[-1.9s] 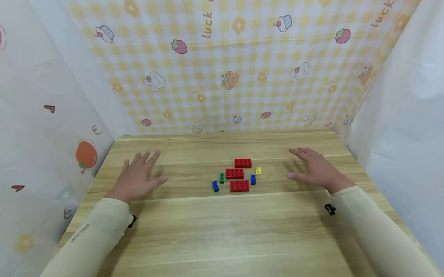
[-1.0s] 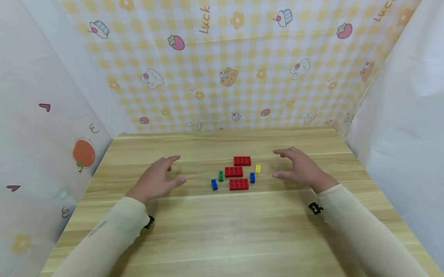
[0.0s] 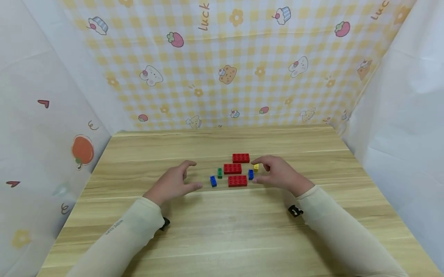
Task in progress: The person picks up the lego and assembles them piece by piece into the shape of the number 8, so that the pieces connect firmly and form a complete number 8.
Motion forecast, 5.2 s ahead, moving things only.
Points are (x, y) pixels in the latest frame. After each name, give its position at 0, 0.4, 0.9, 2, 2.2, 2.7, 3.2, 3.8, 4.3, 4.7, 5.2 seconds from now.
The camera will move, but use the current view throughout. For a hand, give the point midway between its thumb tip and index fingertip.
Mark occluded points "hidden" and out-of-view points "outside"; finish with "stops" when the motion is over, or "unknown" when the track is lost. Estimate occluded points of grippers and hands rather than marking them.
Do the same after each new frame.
small blue lego brick: (213, 182) (213, 182) (213, 182) (213, 182) (213, 182) (213, 182) (214, 182) (218, 179) (224, 177) (229, 176) (230, 177)
left hand: (196, 175) (201, 177) (206, 178) (209, 180) (210, 181) (211, 182) (212, 184) (215, 181) (222, 179) (227, 178) (228, 180)
right hand: (251, 173) (245, 177) (243, 181) stops

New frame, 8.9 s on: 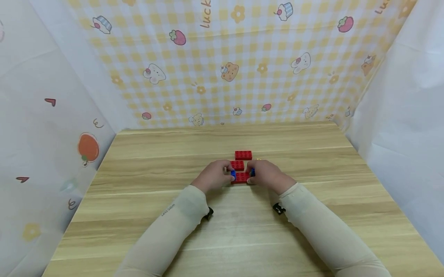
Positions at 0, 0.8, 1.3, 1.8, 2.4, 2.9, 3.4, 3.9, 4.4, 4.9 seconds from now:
right hand: (245, 179) (246, 176) (250, 172) (253, 169) (255, 163) stops

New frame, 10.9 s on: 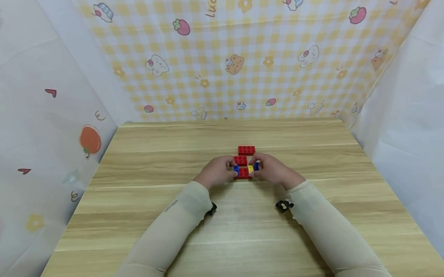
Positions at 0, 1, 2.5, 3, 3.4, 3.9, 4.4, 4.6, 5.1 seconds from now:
left hand: (234, 173) (234, 172) (231, 160) (232, 161) (232, 161) (232, 158) (232, 158) (232, 160) (235, 163)

